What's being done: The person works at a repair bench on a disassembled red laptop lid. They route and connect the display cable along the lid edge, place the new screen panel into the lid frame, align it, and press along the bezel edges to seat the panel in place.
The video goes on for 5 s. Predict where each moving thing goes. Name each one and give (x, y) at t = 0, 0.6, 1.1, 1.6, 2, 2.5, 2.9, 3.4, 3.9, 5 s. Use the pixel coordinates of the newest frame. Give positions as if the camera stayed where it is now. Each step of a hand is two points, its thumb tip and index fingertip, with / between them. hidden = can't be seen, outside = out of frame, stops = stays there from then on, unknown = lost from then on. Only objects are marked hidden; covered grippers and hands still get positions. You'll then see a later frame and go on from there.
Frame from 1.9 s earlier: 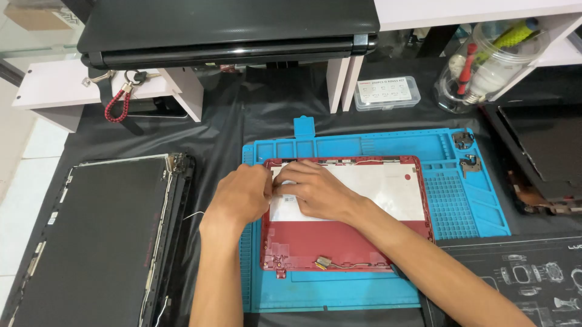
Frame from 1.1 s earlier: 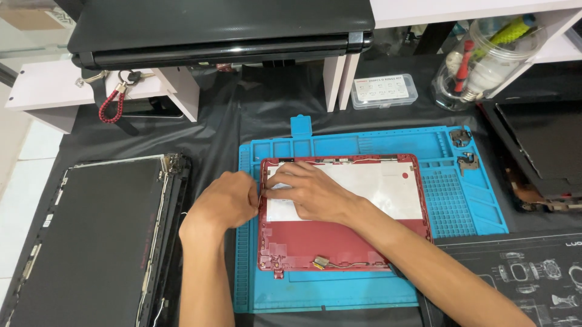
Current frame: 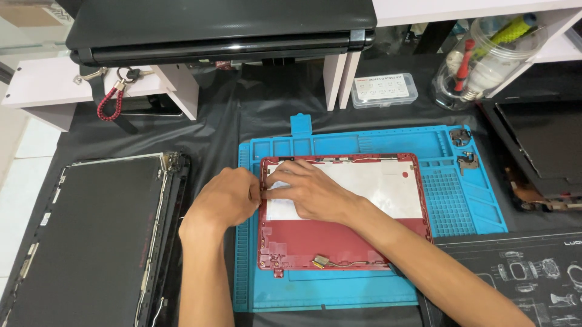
thin black and white cable: (261, 195) (188, 216) (260, 197) (255, 206) (188, 212) (191, 215) (191, 222) (194, 216) stops
left hand: (250, 198)/(254, 198) (256, 197)/(258, 198) (246, 206)/(251, 202) (245, 208)/(248, 206) (245, 209)/(249, 205) (244, 222)/(254, 211) (251, 220)/(253, 213) (242, 224)/(255, 210) (246, 218)/(251, 211) (248, 225)/(252, 219)
right hand: (298, 196)/(266, 196) (298, 193)/(271, 196) (296, 195)/(267, 193) (294, 197)/(263, 197) (292, 203)/(265, 202) (292, 204)/(264, 205) (293, 202)/(265, 203) (292, 202)/(268, 205) (294, 206)/(267, 209) (280, 214)/(266, 214)

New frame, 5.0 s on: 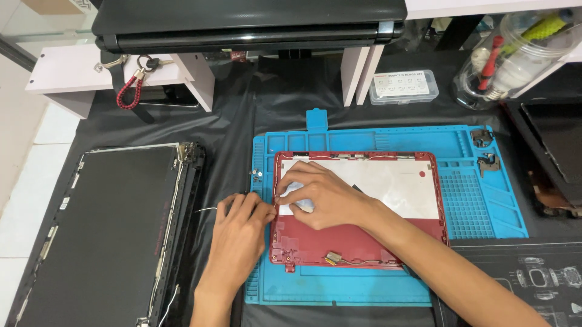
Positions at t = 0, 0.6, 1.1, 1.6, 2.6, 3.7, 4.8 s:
thin black and white cable: (212, 209) (208, 228) (206, 218) (264, 221) (203, 224) (205, 216) (263, 238)
left hand: (265, 219)/(269, 212) (266, 232)/(270, 226) (262, 225)/(266, 221) (259, 225)/(262, 217) (264, 232)/(268, 229) (262, 245)/(269, 237) (266, 240)/(258, 242)
right hand: (297, 209)/(283, 208) (296, 209)/(281, 208) (294, 211)/(279, 209) (300, 218)/(282, 220) (306, 220)/(282, 226) (311, 226)/(280, 232) (319, 239)/(279, 238)

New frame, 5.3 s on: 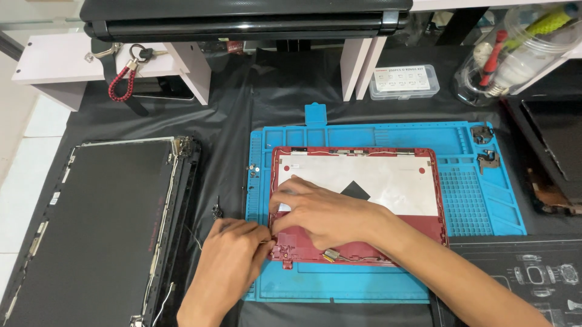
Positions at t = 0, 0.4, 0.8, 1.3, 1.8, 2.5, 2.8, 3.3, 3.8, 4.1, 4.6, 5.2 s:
thin black and white cable: (197, 240) (196, 237) (196, 238) (196, 227) (196, 227) (198, 225) (199, 225) (191, 246) (263, 249) (259, 250) (263, 240) (268, 242)
left hand: (269, 244)/(266, 243) (264, 251)/(261, 246) (264, 251)/(260, 246) (263, 246)/(261, 241) (257, 253)/(266, 239) (250, 260)/(268, 244) (266, 256)/(266, 247) (260, 252)/(258, 252) (259, 256)/(251, 258) (255, 259)/(253, 252) (260, 243)/(261, 240) (265, 250)/(263, 247)
right hand: (317, 236)/(278, 235) (315, 234)/(275, 236) (320, 239)/(275, 239) (320, 244)/(275, 242) (321, 247)/(285, 242) (325, 246)/(280, 241) (323, 249)/(282, 241) (319, 248)/(276, 243) (318, 249)/(276, 243) (318, 248)/(274, 243) (322, 250)/(268, 244) (304, 253)/(284, 240)

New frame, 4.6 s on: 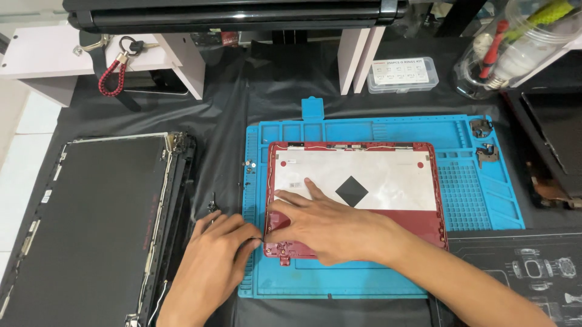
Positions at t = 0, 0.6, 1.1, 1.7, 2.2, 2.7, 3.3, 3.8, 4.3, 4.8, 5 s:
thin black and white cable: (258, 239) (263, 241) (258, 248) (244, 254) (283, 246) (291, 247) (292, 242) (294, 237) (295, 236) (300, 234) (300, 235)
left hand: (255, 242)/(257, 239) (260, 249)/(258, 246) (256, 250)/(254, 245) (245, 253)/(243, 225) (229, 238)/(221, 216) (247, 260)/(251, 262) (245, 273)/(255, 267) (257, 275)/(260, 260) (264, 276)/(264, 260) stops
right hand: (318, 249)/(263, 242) (300, 252)/(279, 239) (268, 256)/(269, 245) (253, 261)/(255, 253) (276, 262)/(276, 256) (276, 266)/(278, 260) (279, 255)/(278, 249) (279, 252)/(278, 246) (282, 251)/(281, 246) (284, 251)/(284, 247) (285, 254)/(285, 248)

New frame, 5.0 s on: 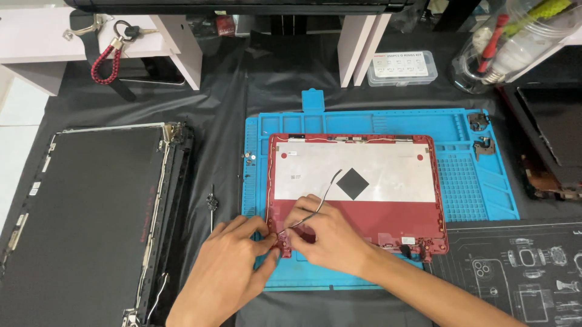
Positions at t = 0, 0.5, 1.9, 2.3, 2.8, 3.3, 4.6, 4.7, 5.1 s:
thin black and white cable: (306, 218) (308, 216) (310, 214) (309, 214) (308, 213) (308, 215) (311, 216) (310, 215) (321, 237)
left hand: (274, 255)/(274, 242) (275, 255)/(276, 237) (260, 249)/(273, 233) (263, 251)/(278, 239) (266, 255)/(278, 240) (269, 250)/(279, 236) stops
right hand: (291, 236)/(291, 230) (290, 234)/(291, 230) (293, 243)/(290, 240) (293, 241)/(289, 237) (296, 235)/(289, 231) (295, 240)/(294, 237) (296, 242)/(295, 240) (299, 241)/(296, 239) (306, 258)/(293, 252)

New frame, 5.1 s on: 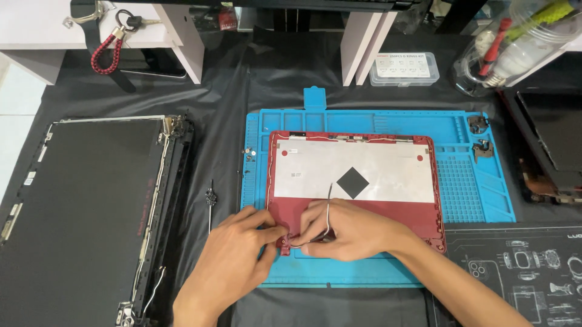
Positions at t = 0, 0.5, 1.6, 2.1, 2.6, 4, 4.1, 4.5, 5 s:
thin black and white cable: (324, 233) (326, 243) (318, 255) (317, 256) (317, 255) (314, 234) (316, 235) (317, 240) (328, 238)
right hand: (308, 254)/(295, 249) (309, 261)/(295, 255) (314, 273)/(298, 267) (315, 272)/(299, 265) (314, 271)/(298, 265) (319, 249)/(308, 248) (320, 250)/(308, 250) (315, 258)/(307, 251) (329, 252)/(325, 246)

